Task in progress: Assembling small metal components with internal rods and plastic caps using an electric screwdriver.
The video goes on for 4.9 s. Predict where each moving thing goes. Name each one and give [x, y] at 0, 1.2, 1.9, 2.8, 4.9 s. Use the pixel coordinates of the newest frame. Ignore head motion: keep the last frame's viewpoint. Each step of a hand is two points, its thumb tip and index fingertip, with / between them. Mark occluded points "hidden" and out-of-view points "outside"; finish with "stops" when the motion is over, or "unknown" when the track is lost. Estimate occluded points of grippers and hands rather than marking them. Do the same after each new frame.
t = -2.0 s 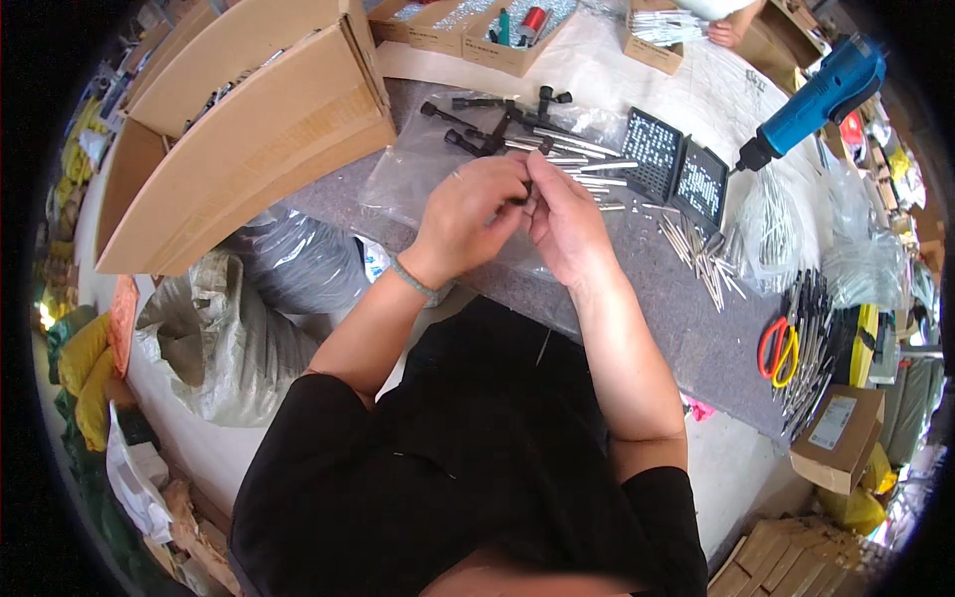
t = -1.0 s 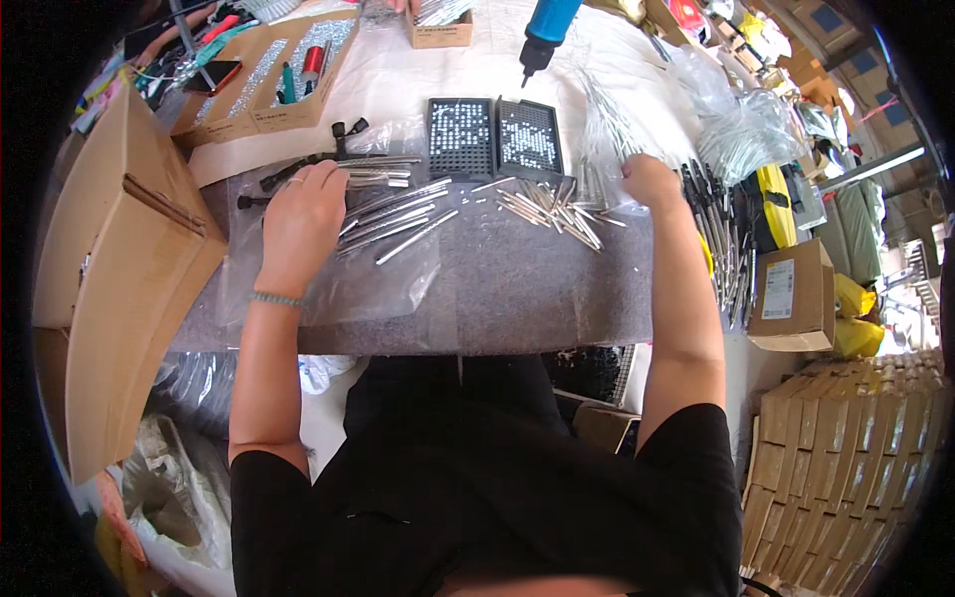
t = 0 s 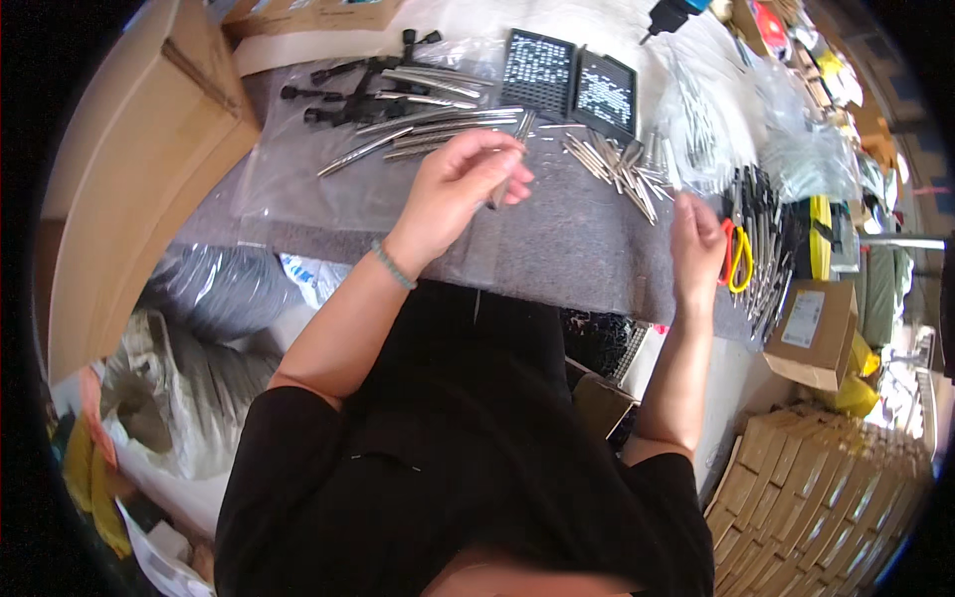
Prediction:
perforated steel tube: [512, 157] [501, 151] [471, 145] [471, 144] [525, 188]
pair of thin metal rods: [675, 182] [546, 169] [565, 202] [552, 193] [464, 151]
left hand: [506, 167]/[517, 148] [512, 159]/[533, 145] [469, 128]/[500, 131] [476, 128]/[505, 136] [539, 196]/[543, 186]
right hand: [678, 201]/[667, 198] [570, 205]/[573, 200] [591, 237]/[599, 223] [575, 220]/[586, 213] [571, 246]/[577, 225]

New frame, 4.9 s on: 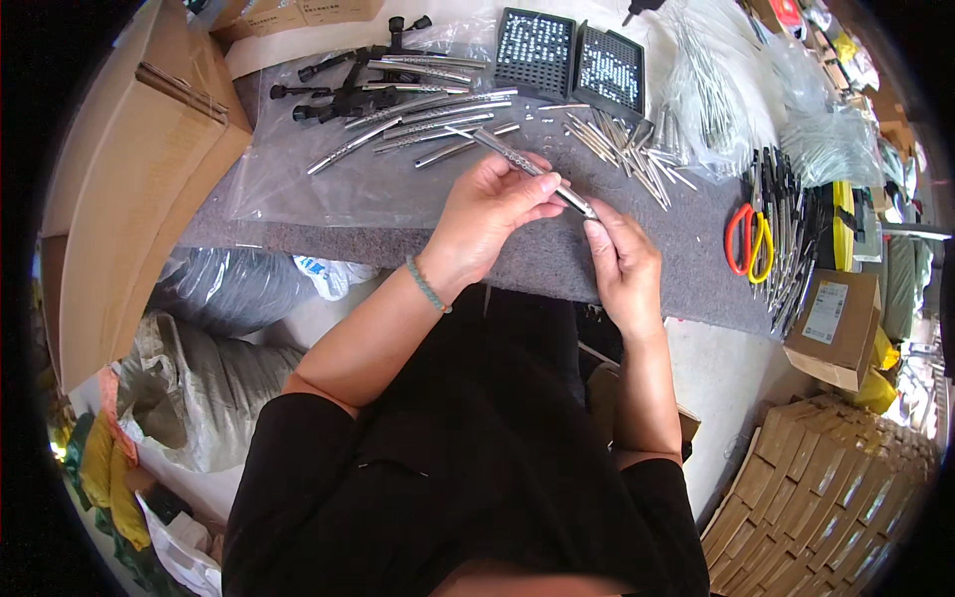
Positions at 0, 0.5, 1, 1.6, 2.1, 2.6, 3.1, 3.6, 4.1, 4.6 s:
perforated steel tube: [533, 170] [541, 175] [546, 182] [578, 159] [552, 182] [564, 186] [565, 187] [564, 186] [570, 186] [562, 187]
pair of thin metal rods: [463, 133] [455, 113] [497, 142] [519, 125] [485, 140] [451, 156] [449, 158] [443, 158] [448, 161] [440, 163]
left hand: [544, 179]/[549, 168] [469, 121]/[509, 114] [510, 148]/[539, 131] [453, 185]/[447, 165] [531, 203]/[544, 173] [557, 198]/[560, 181] stops
right hand: [582, 232]/[588, 209] [572, 232]/[579, 217] [578, 222]/[577, 207] [597, 186]/[605, 173] [562, 200]/[574, 164] [583, 205]/[587, 189] [579, 205]/[585, 189] [575, 201]/[583, 186] [580, 202]/[587, 186] [575, 203]/[579, 187]

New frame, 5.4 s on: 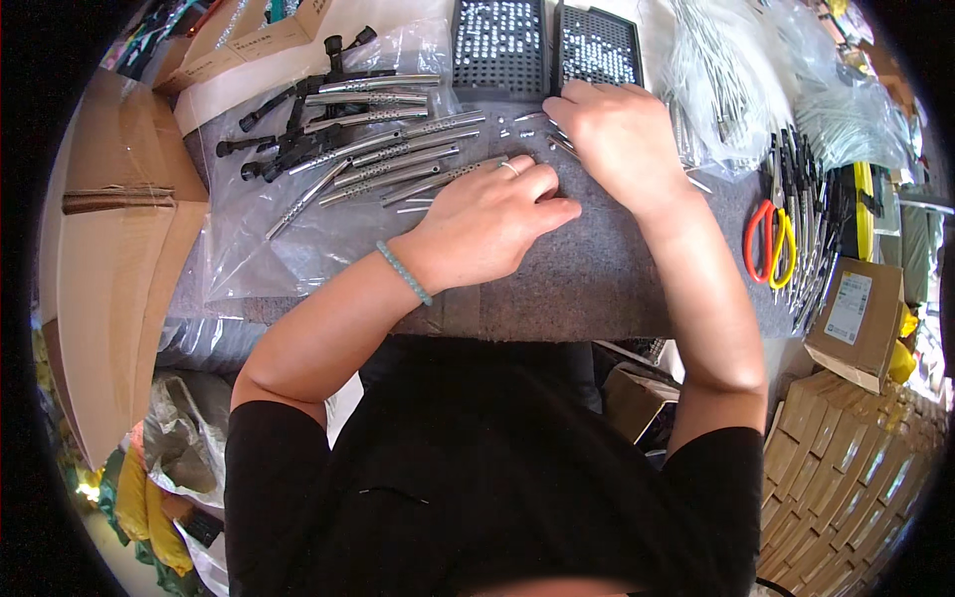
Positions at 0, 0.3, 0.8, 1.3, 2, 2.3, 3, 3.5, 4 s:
short metal pin: [539, 113] [568, 93] [583, 215] stops
right hand: [578, 127]/[574, 123] [595, 127]/[590, 119] [596, 226]/[603, 214] [602, 225]/[607, 207] [585, 222]/[592, 206] [591, 221]/[596, 200] [672, 134]/[705, 95] unknown

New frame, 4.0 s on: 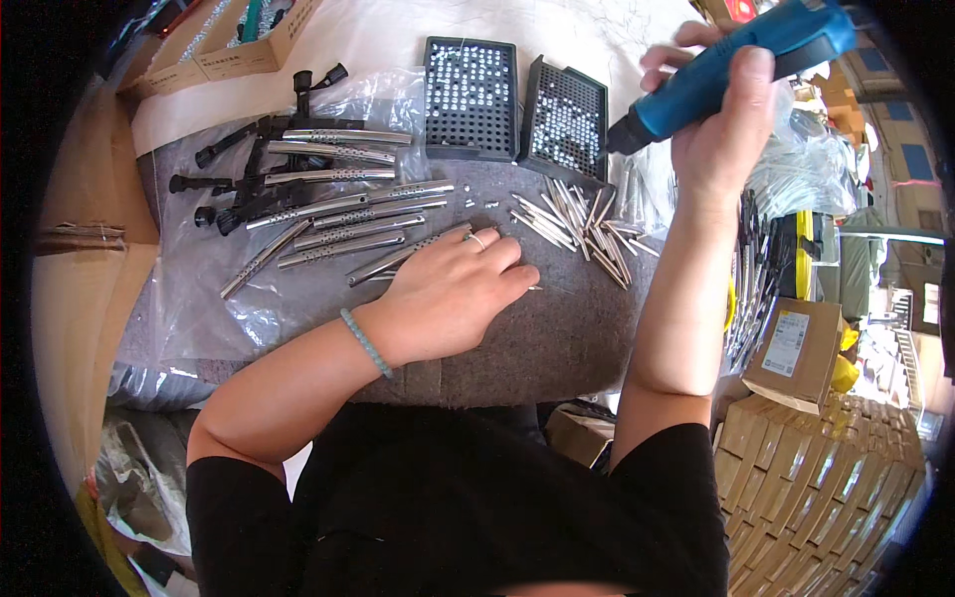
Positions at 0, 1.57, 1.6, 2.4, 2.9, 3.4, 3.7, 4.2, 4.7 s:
blue electric screwdriver: [727, 73] [713, 89] [713, 89] [718, 126] [682, 208] [675, 209] [676, 205] [669, 215] [670, 221]
perforated steel tube: [530, 287] [531, 288] [530, 288] [519, 269] stops
short metal pin: [539, 288] [539, 290] [539, 289] [525, 269] [529, 265] [528, 266] [528, 265] [525, 266] hidden
left hand: [495, 295]/[523, 280] [489, 299]/[520, 282] [489, 299]/[519, 282] [490, 278]/[517, 260] [499, 268]/[508, 257] [492, 266]/[503, 260] [499, 264]/[505, 261] [488, 269]/[504, 262] [487, 267]/[502, 263]
right hand: [760, 57]/[711, 24] [710, 69]/[697, 59] [709, 69]/[697, 59] [772, 106]/[730, 66] [767, 276]/[680, 143] [759, 284]/[674, 146] [760, 276]/[676, 139] [725, 272]/[628, 125] [736, 335]/[628, 153]

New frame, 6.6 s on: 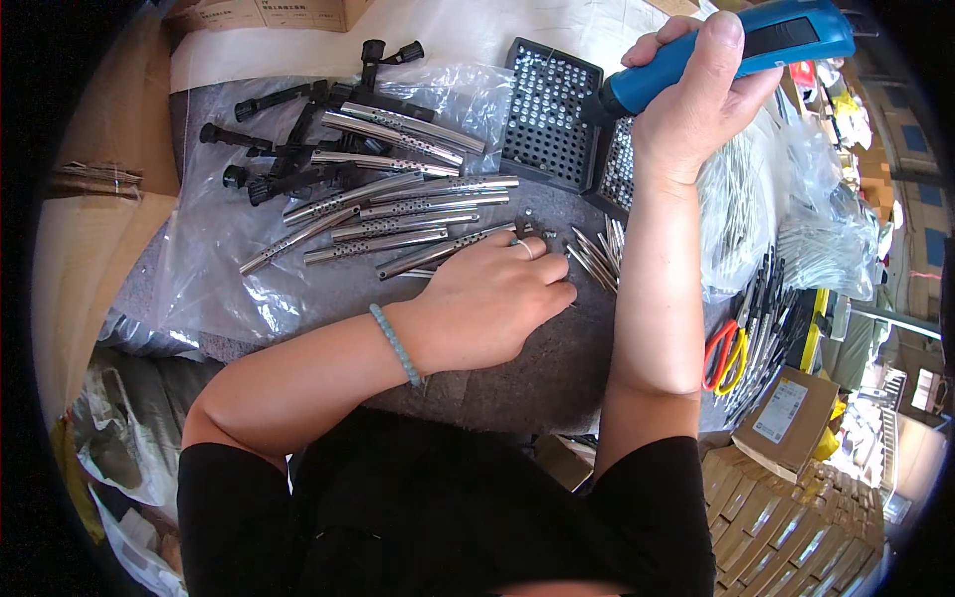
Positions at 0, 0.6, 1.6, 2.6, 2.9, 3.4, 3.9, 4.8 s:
blue electric screwdriver: [713, 57] hidden [742, 411] [702, 451] [724, 422] [835, 362] hidden hidden
perforated steel tube: hidden [507, 292] [547, 300] [548, 301] [546, 297] [463, 262] [483, 307] [489, 329]
pair of thin metal rods: hidden [409, 267] [401, 253] [402, 251] [400, 243] [435, 227] [427, 238] [453, 281]
short metal pin: hidden [575, 308] [570, 309] [566, 309] [563, 305] [568, 316] [559, 342] hidden
black plastic stem with cap: hidden hidden hidden hidden hidden hidden [275, 166] [340, 226]
right hand: [736, 12]/[729, 21] [817, 112]/[814, 77] [777, 318]/[792, 226] [760, 384]/[710, 245] [766, 391]/[711, 201] [850, 243]/[804, 156] [758, 130]/[806, 131] [491, 344]/[494, 322]

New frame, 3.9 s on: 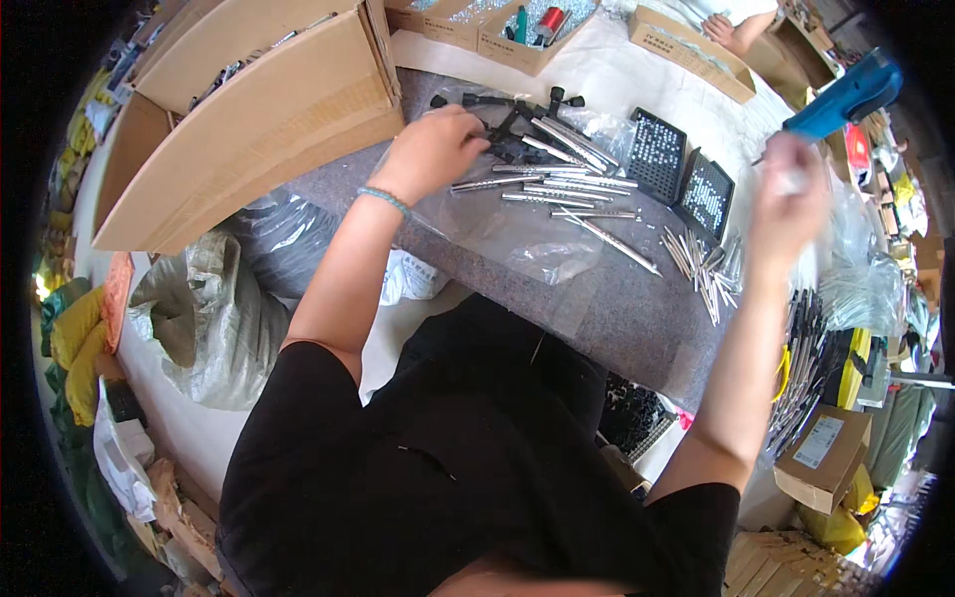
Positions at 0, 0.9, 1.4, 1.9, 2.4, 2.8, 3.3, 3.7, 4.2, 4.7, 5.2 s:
perforated steel tube: [615, 242] [615, 258] [637, 257] [616, 267] [632, 261] [637, 260] [634, 285] [637, 297] [629, 290] [623, 286] [622, 282]
pair of thin metal rods: [573, 216] [596, 230] [619, 233] hidden hidden hidden hidden hidden hidden hidden hidden
black plastic stem with cap: [485, 140] [548, 171] [580, 193] [588, 190] [594, 197] [599, 202] [616, 237] [614, 243] [609, 236] [605, 237] [600, 237]
left hand: [482, 144]/[481, 131] [544, 182]/[569, 182] [567, 198]/[595, 196] [585, 203]/[606, 193] unknown
right hand: [751, 145]/[780, 145] [615, 269]/[616, 261] [633, 271]/[634, 267] [614, 283]/[616, 274] [628, 278]/[629, 261] [633, 278]/[632, 260] [623, 291]/[643, 264] [625, 295]/[632, 281] [623, 294]/[621, 282] [617, 287]/[616, 279] [617, 288]/[630, 279]

